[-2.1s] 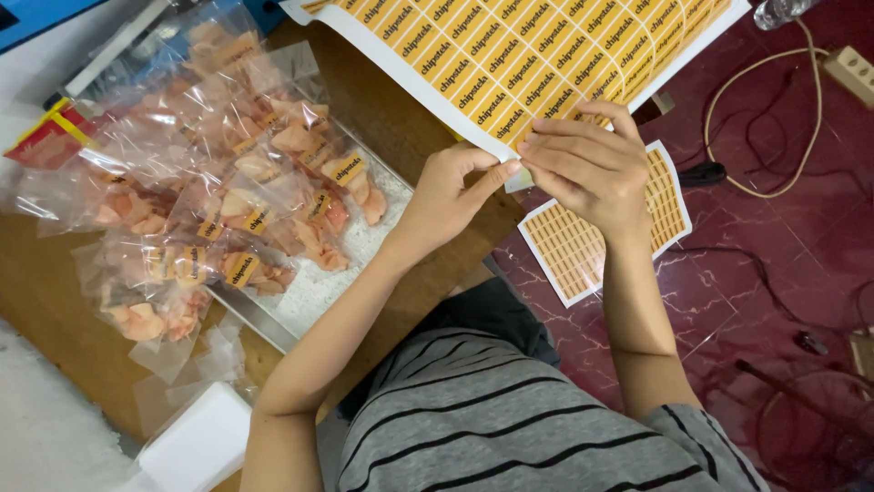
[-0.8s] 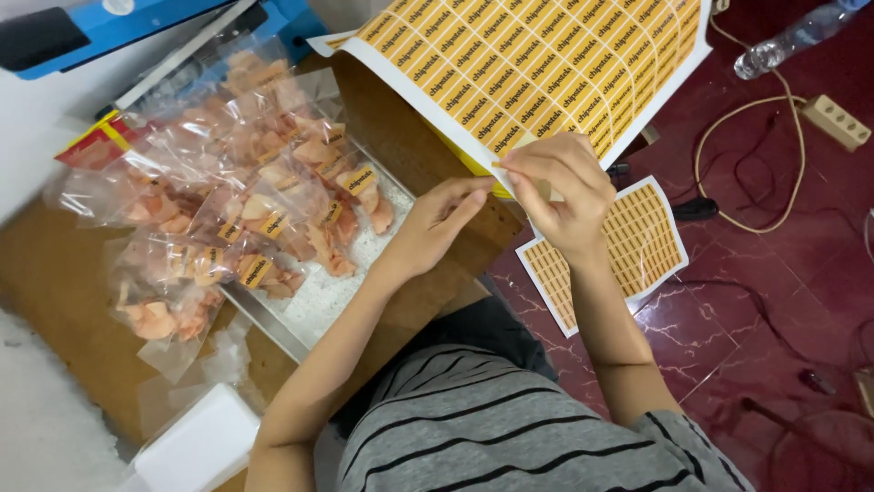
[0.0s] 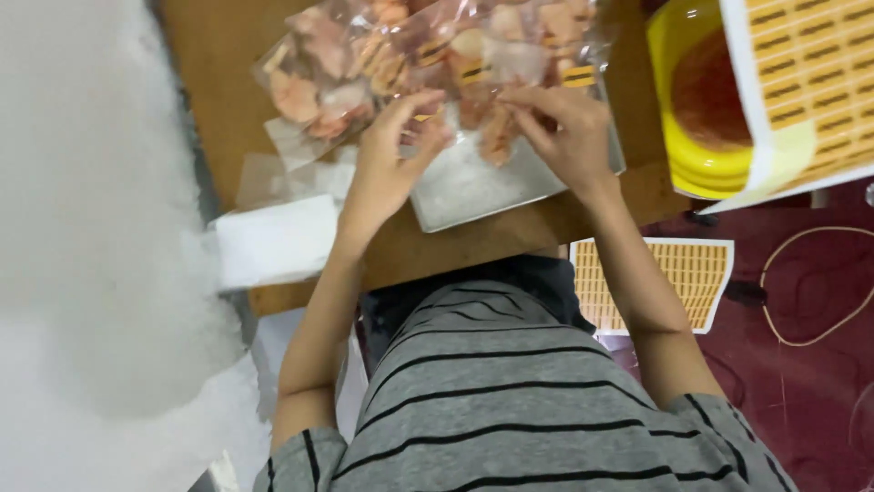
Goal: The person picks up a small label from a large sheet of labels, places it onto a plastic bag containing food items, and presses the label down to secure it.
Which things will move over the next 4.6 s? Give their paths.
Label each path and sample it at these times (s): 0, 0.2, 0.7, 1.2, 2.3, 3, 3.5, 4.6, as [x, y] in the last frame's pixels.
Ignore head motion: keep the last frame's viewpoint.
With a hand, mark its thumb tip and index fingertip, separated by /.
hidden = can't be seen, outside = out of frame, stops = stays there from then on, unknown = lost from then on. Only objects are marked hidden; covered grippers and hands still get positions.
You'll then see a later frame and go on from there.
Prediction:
small yellow chipstela label: [535, 107] [523, 85] [542, 72] [563, 57] [490, 35] [457, 60] stops
clear plastic bag of chips: [503, 112] [503, 112] [507, 100] [506, 85] [453, 20] [458, 45] [460, 49] [461, 52]
left hand: [452, 131]/[448, 98] [482, 153]/[469, 99] [516, 143]/[476, 61] [508, 125]/[495, 93] [475, 59]/[443, 2] [474, 74]/[445, 18] [475, 79]/[445, 22] [448, 62]/[449, 31]
right hand: [518, 101]/[507, 97] [524, 82]/[518, 79] [546, 88]/[543, 78] [554, 71]/[583, 4] [491, 36]/[503, 30] [458, 54]/[463, 50] [457, 56]/[465, 47] [456, 56]/[484, 16]

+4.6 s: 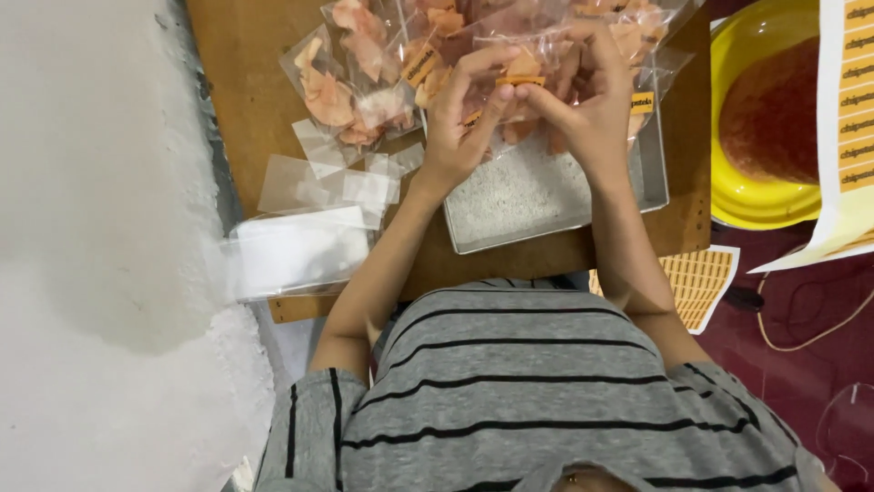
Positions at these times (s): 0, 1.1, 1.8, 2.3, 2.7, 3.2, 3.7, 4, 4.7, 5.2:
left hand: [510, 89]/[514, 54] [521, 90]/[508, 41] [529, 98]/[515, 37] [515, 87]/[499, 56] [501, 85]/[504, 62] [500, 88]/[501, 66] [499, 84]/[504, 48] [498, 85]/[501, 47] [489, 84]/[495, 41] [507, 97]/[500, 49]
right hand: [515, 78]/[555, 40] [525, 83]/[543, 72] [537, 65]/[537, 56] [530, 68]/[535, 42] [531, 77]/[537, 55] [531, 79]/[535, 65] [533, 71]/[538, 57] [518, 93]/[535, 57] [533, 77]/[533, 55] [528, 83]/[543, 69]

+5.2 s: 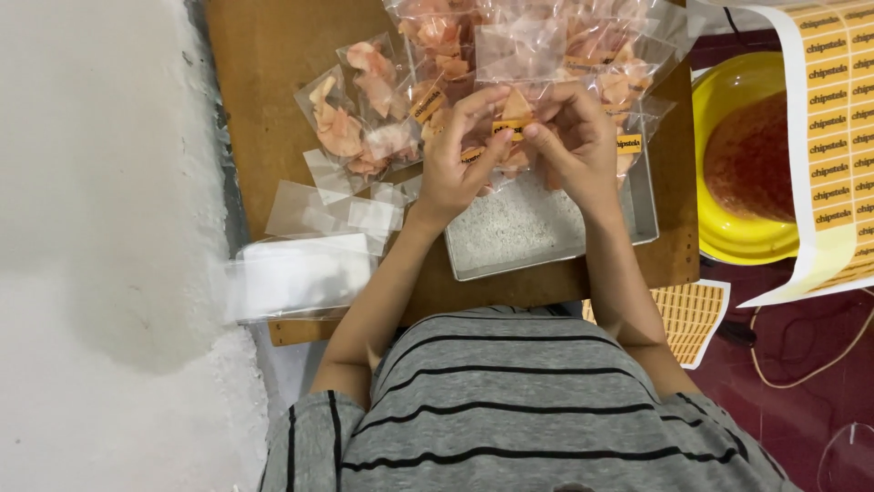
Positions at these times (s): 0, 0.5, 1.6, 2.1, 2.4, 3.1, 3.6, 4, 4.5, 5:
small yellow chipstela label: [512, 127] [510, 132] [481, 186] [472, 177] [468, 166] stops
clear plastic bag of chips: [515, 109] [513, 115] [483, 172] [471, 162] [466, 151] [462, 159] stops
clear plastic bag of chips: [333, 122] [333, 122] [333, 122] [333, 122] [333, 122] [333, 122] [318, 101] [341, 135] [350, 160] [569, 175]
left hand: [508, 134]/[502, 91] [486, 131]/[499, 99] [485, 208]/[489, 176] [464, 201]/[472, 147] [455, 183]/[454, 128] [417, 161]/[407, 122] [373, 159]/[350, 88] [349, 149]/[342, 106] [333, 187]/[298, 141] [580, 263]/[575, 198]
right hand: [527, 122]/[541, 110] [536, 120]/[540, 112] [489, 193]/[489, 151] [477, 203]/[464, 144] [471, 183]/[463, 128] [468, 187]/[471, 124] [387, 190]/[357, 162] [356, 176]/[311, 133] [387, 201]/[366, 122] [561, 233]/[612, 179]

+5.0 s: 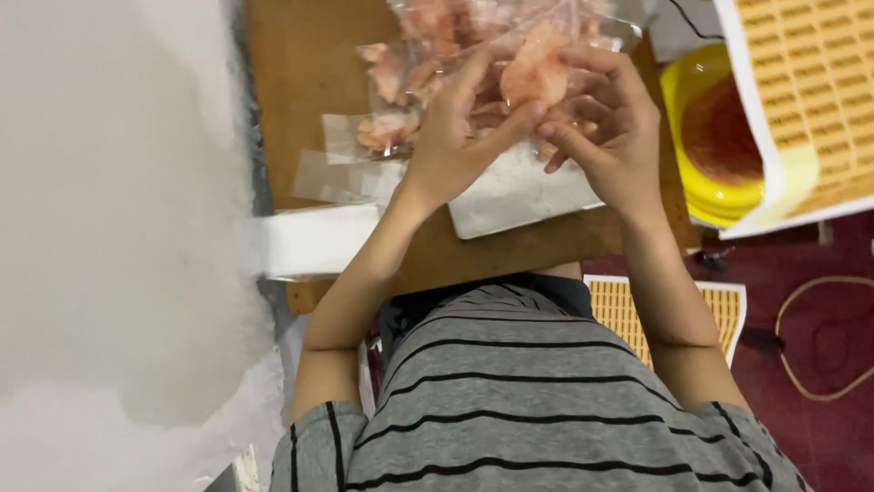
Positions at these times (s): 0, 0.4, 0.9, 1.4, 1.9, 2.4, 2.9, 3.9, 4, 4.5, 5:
large sheet of yellow labels: [808, 96] [808, 96] [808, 96] [829, 91] [841, 84] [832, 85] [817, 95] [809, 111] [808, 110] [814, 103] [817, 101]
clear plastic bag of chips: [535, 71] [686, 94] [713, 99] [729, 111] [729, 120] [731, 118] [745, 113] [732, 119] [736, 117] [749, 112] [755, 110]
left hand: [544, 110]/[535, 64] [707, 149]/[702, 88] [750, 131]/[753, 141] [780, 142]/[771, 139] [799, 142]/[765, 123] [778, 123]/[769, 149] [803, 127]/[784, 151] [784, 138]/[751, 169] [796, 132]/[756, 164] [815, 127]/[773, 159] [829, 124]/[778, 161]
right hand: [535, 121]/[566, 60] [688, 145]/[738, 101] [859, 162]/outside [814, 130]/[852, 101] [829, 125]/[865, 94] [788, 147]/[828, 106] [810, 134]/[830, 107] [811, 132]/[822, 124] [809, 132]/[821, 127] [807, 132]/[812, 128] [832, 118]/[827, 115]

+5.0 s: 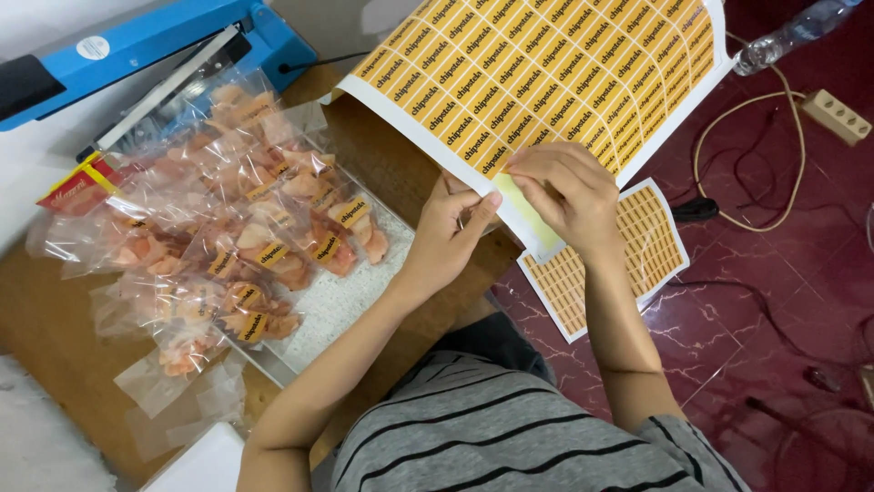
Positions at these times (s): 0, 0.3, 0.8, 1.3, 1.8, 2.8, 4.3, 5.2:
large sheet of yellow labels: [544, 79] [538, 78] [533, 85] [530, 79] [545, 70] [546, 55] [521, 94] [521, 94]
clear plastic bag of chips: [452, 189] [456, 193] [468, 208] [387, 198] [456, 111] [509, 50] [75, 326] [80, 287]
small yellow chipstela label: [516, 167] [532, 159] [547, 171] [539, 172] [557, 137] [572, 132] [235, 301] [167, 256]
left hand: [501, 193]/[495, 230] [501, 197]/[502, 226] [517, 209]/[506, 240] [442, 230]/[428, 192] [501, 163]/[504, 101] [540, 124]/[566, 60] [168, 351]/[153, 307] [138, 297]/[84, 271]
right hand: [510, 171]/[505, 169] [534, 162]/[527, 161] [554, 169]/[544, 167] [550, 166]/[543, 170] [573, 126]/[563, 131] [593, 120]/[582, 126] [251, 312]/[240, 313] [158, 269]/[124, 227]

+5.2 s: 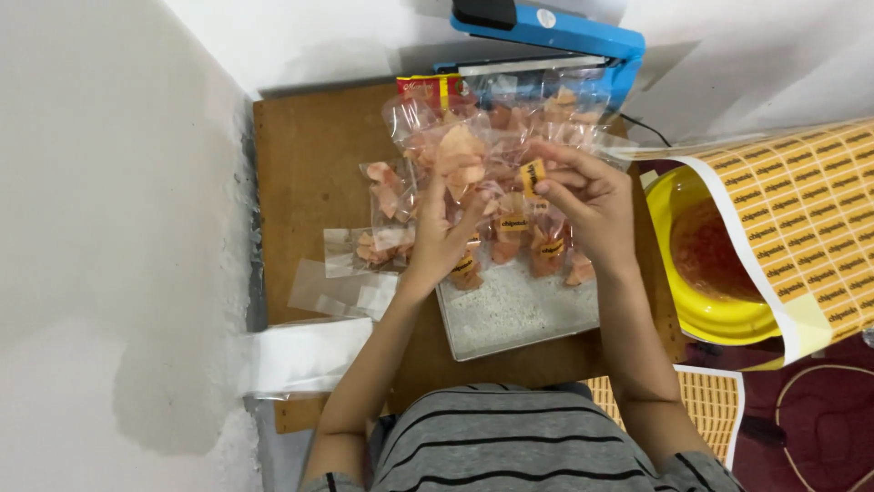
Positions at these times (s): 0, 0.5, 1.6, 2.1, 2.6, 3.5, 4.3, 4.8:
clear plastic bag of chips: [460, 157] [475, 185] [482, 209] stops
small yellow chipstela label: [534, 178] [553, 189] [499, 222] stops
left hand: [485, 191]/[474, 149] [501, 221]/[464, 168] [507, 239]/[475, 190] [508, 243]/[479, 191] [511, 246]/[484, 194] [508, 245]/[482, 194] [506, 245]/[480, 197] [499, 245]/[471, 196]
right hand: [531, 182]/[538, 141] [556, 183]/[564, 179] [504, 219]/[509, 218] [504, 215]/[509, 214] [495, 219]/[505, 214] [499, 215]/[506, 213] [494, 219]/[505, 206] [493, 219]/[534, 167]

